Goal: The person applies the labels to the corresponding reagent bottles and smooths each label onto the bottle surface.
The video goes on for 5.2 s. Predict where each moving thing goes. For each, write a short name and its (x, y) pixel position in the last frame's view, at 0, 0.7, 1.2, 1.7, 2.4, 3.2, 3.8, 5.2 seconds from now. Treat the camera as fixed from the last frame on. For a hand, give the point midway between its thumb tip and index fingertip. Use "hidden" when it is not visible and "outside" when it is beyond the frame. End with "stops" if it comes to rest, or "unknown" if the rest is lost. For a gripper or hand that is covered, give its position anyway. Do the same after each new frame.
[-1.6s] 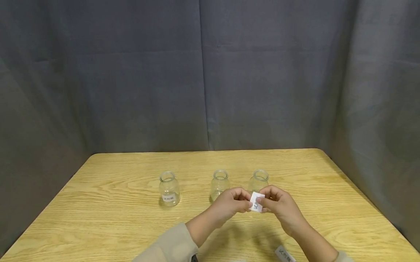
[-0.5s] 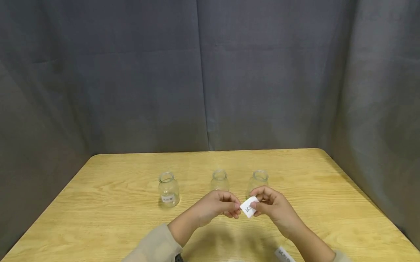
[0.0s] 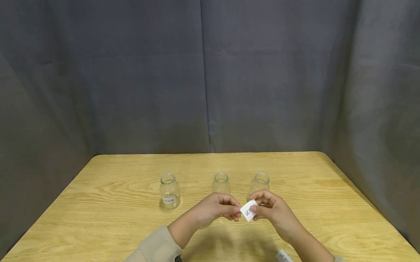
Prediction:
white label with handwritten text: (249, 210) (248, 210) (247, 210) (242, 209) (234, 210) (237, 215) (237, 218) (235, 222)
blank white label backing paper: hidden hidden hidden hidden hidden (234, 215) (231, 218) (224, 227)
left hand: (239, 206) (239, 204) (240, 204) (235, 204) (232, 205) (233, 208) (228, 209) (222, 217)
right hand: (247, 200) (247, 200) (246, 199) (247, 200) (236, 205) (235, 207) (237, 212) (237, 212)

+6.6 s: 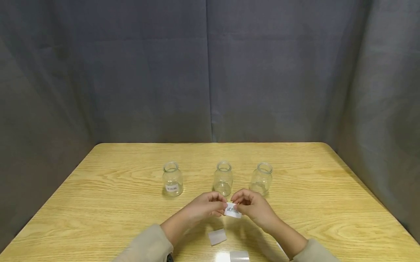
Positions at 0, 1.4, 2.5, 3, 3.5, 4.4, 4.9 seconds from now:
white label with handwritten text: (232, 210) (226, 191) (224, 188) stops
left hand: (227, 201) (222, 186) (219, 184) (218, 184) (218, 179) (217, 183) (215, 183)
right hand: (232, 201) (232, 186) (228, 183) (229, 180) (227, 177) (228, 182) (230, 182)

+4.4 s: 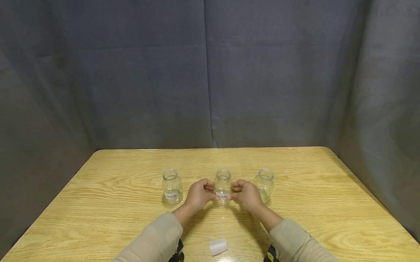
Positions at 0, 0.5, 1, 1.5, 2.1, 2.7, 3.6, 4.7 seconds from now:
left hand: (218, 189) (216, 190) (214, 195) (224, 201) (243, 215) (259, 228) (277, 239) (278, 239)
right hand: (228, 188) (231, 188) (237, 195) (248, 201) (262, 213) (282, 228) (294, 243) (287, 248)

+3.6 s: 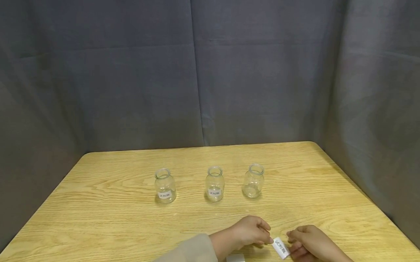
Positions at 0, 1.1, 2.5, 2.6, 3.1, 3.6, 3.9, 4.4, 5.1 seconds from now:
white label with handwritten text: (280, 248) (278, 246) (262, 208) (260, 204) (252, 200) (249, 204) (249, 206) (248, 208) (244, 207)
left hand: (269, 231) (270, 231) (256, 202) (254, 200) (246, 200) (239, 200) (239, 201) stops
right hand: (284, 234) (278, 239) (258, 197) (257, 198) (251, 195) (247, 198) (246, 200) stops

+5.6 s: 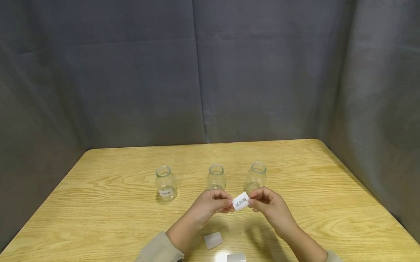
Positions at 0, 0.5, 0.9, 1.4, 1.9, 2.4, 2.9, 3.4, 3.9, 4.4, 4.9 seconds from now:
white label with handwritten text: (241, 202) (238, 203) (236, 208) (240, 213) (243, 214) (241, 217) (250, 210) (254, 216) (250, 209) (257, 204) (260, 198)
blank white label backing paper: hidden hidden hidden (237, 212) (235, 213) (233, 215) (238, 215) (246, 252) stops
left hand: (233, 198) (233, 201) (236, 203) (235, 205) (231, 204) (228, 205) (232, 209) (241, 214) (244, 205) (250, 198) (252, 193)
right hand: (247, 196) (240, 199) (235, 203) (237, 204) (241, 207) (242, 210) (250, 204) (251, 206) (248, 199) (259, 197) (262, 193)

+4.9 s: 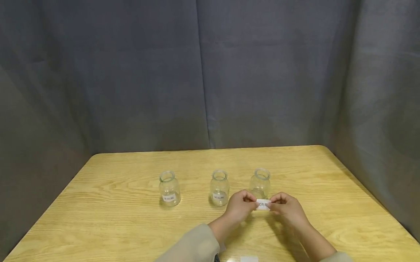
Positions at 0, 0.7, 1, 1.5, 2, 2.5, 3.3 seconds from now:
white label with handwritten text: (263, 205) (261, 198) (261, 196) (261, 194) (261, 195) (262, 198) (264, 198)
left hand: (255, 198) (255, 194) (255, 192) (254, 190) (253, 189) (255, 188) (256, 189)
right hand: (266, 199) (264, 193) (265, 191) (264, 190) (265, 183) (264, 187) (265, 188)

